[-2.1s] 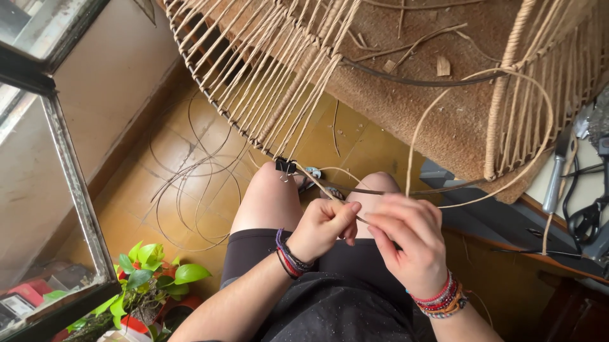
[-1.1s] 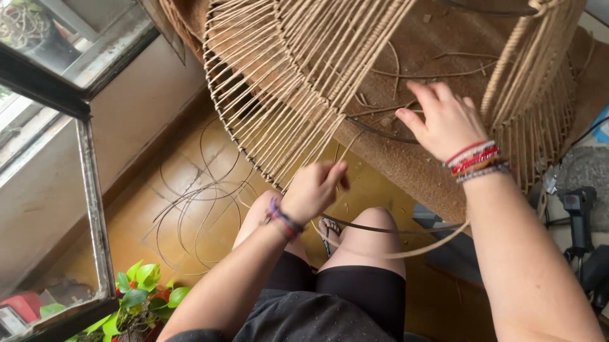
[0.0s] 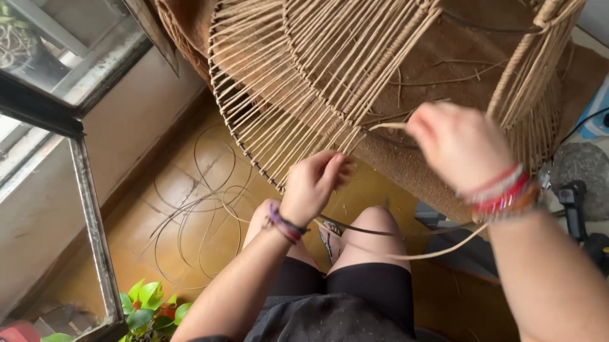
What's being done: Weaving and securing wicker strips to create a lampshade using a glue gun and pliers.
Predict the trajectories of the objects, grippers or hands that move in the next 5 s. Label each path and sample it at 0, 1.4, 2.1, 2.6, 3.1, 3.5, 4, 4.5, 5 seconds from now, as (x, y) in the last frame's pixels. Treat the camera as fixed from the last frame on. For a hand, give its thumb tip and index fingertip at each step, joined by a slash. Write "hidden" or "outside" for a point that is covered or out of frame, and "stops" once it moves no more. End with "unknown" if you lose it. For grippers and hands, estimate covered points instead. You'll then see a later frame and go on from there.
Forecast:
long tan wicker strand: (419, 256) (330, 184) (357, 144) (341, 161) (341, 159) (339, 170) (374, 151) (470, 159) (468, 79)
black binder clip: hidden (418, 224) (505, 194) (562, 175) stops
left hand: (342, 156)/(354, 163) (364, 134)/(376, 135) (377, 137)/(375, 137) (362, 122)/(360, 141) (331, 187)/(344, 165) (345, 206)/(339, 185) (380, 189)/(368, 158) (493, 4)/(464, 5) (437, 62)/(415, 99)
right hand: (408, 121)/(415, 130) (416, 230)/(394, 245) (558, 181)/(540, 181) (375, 148)/(367, 129) (371, 133)/(362, 126) (369, 141)/(362, 136) (388, 92)/(381, 94) (469, 17)/(455, 26) (496, 42)/(469, 59)

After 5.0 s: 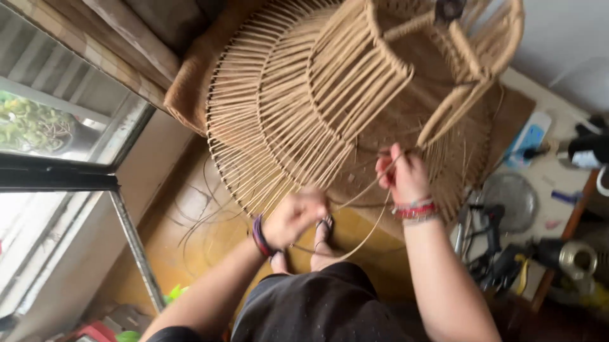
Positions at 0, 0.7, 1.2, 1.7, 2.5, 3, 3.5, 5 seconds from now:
long tan wicker strand: (366, 190) (325, 251) (345, 243) (303, 271) (331, 261) (338, 249) (341, 214) (321, 238)
left hand: (328, 211)/(322, 224) (324, 221)/(332, 237) (320, 231)/(336, 244) (319, 230)/(326, 243) (317, 237)/(305, 221) (317, 231)/(305, 218) (321, 245)/(307, 227) (317, 222)/(315, 241)
right hand: (396, 145)/(384, 150) (326, 272)/(330, 277) (325, 274)/(323, 288) (311, 286)/(309, 298) (391, 236)/(369, 219) (384, 202)/(375, 197) (347, 225)/(332, 216) (314, 278)/(316, 292)

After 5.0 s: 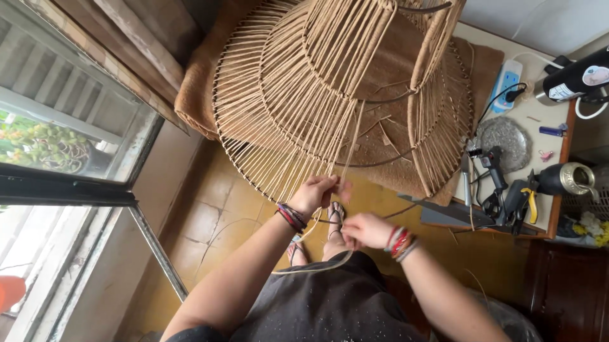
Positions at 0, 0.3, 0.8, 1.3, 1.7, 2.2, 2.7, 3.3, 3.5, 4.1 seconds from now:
long tan wicker strand: (341, 190) (369, 183) (368, 192) (365, 191) (357, 178) (360, 174) (356, 185) (346, 227) (352, 198) (342, 195)
left hand: (334, 176)/(336, 193) (327, 191)/(320, 186) (332, 199)/(320, 183) (333, 196)/(319, 187) (336, 192)/(325, 190) (336, 196)/(319, 186) (330, 193)/(321, 184) (333, 191)/(332, 181) (330, 179)/(329, 184) (329, 180)/(325, 181)
right hand: (341, 229)/(345, 241) (421, 131)/(400, 149) (420, 136)/(397, 157) (421, 137)/(404, 170) (392, 136)/(376, 142) (400, 134)/(383, 138) (398, 145)/(383, 149) (363, 195)/(355, 195) (340, 219)/(335, 208) (357, 192)/(357, 177)

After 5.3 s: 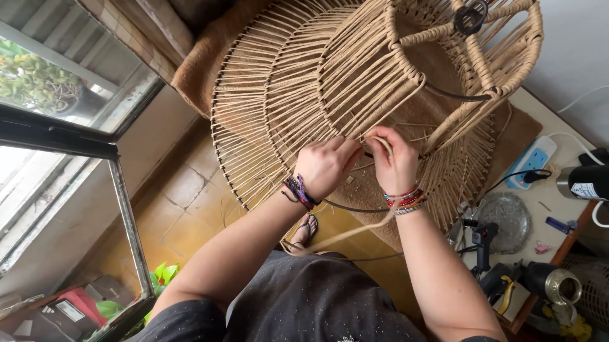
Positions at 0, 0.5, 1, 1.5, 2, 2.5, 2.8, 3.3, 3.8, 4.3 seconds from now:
long tan wicker strand: (357, 230) (369, 202) (302, 192) (313, 182) (359, 147) (336, 168) (347, 162) (315, 200) (339, 176) (444, 56)
left hand: (357, 152)/(356, 148) (359, 152)/(354, 152) (332, 183)/(336, 182) (316, 180)/(328, 169) (367, 142)/(371, 151) (326, 195)/(340, 174) (366, 175)/(371, 159) (410, 114)/(401, 109) (453, 66)/(427, 64) (457, 72)/(444, 90)
right hand: (368, 138)/(368, 136) (369, 146)/(365, 148) (361, 154)/(358, 149) (363, 153)/(357, 149) (365, 153)/(364, 147) (363, 152)/(359, 146) (369, 137)/(365, 149) (407, 92)/(397, 91) (405, 61)/(399, 55) (420, 114)/(412, 97)

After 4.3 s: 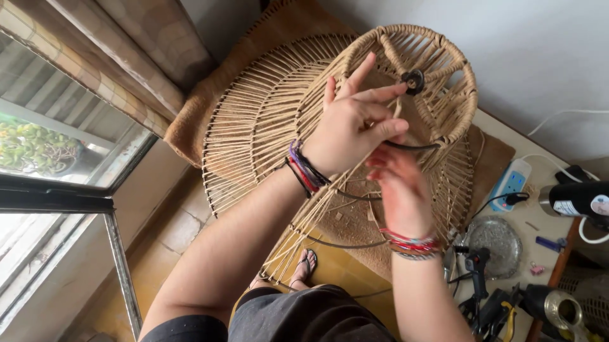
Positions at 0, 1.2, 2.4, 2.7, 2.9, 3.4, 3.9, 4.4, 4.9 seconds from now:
long tan wicker strand: (395, 112) (370, 285) (336, 220) (332, 236) (346, 231) (340, 224) (343, 256) (338, 243) (347, 224)
left hand: (406, 127)/(400, 140) (320, 225)/(321, 227) (332, 244)/(336, 261) (331, 243)/(328, 251) (340, 242)/(324, 253) (337, 234)/(338, 250) (333, 235)/(344, 250) (333, 238)/(321, 222) (340, 231)/(337, 228)
right hand: (383, 162)/(375, 146) (413, 259)/(429, 247) (317, 302)/(318, 314) (330, 279)/(325, 295) (334, 269)/(331, 244) (331, 266)/(325, 272) (330, 275)/(329, 296) (380, 218)/(361, 209) (336, 256)/(340, 226)

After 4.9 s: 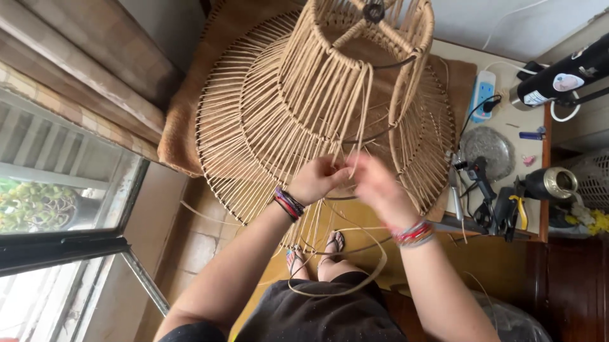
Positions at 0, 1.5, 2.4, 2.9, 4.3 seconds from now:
long tan wicker strand: (357, 161) (361, 174) (376, 177) (417, 165) (399, 150)
left hand: (353, 168)/(349, 170) (350, 182)/(352, 189) (359, 196)/(348, 190) (354, 194)/(338, 180) (344, 185)/(333, 174)
right hand: (357, 190)/(352, 165) (360, 220)/(361, 219) (360, 221)/(358, 200) (391, 195)/(369, 170) (405, 191)/(382, 163)

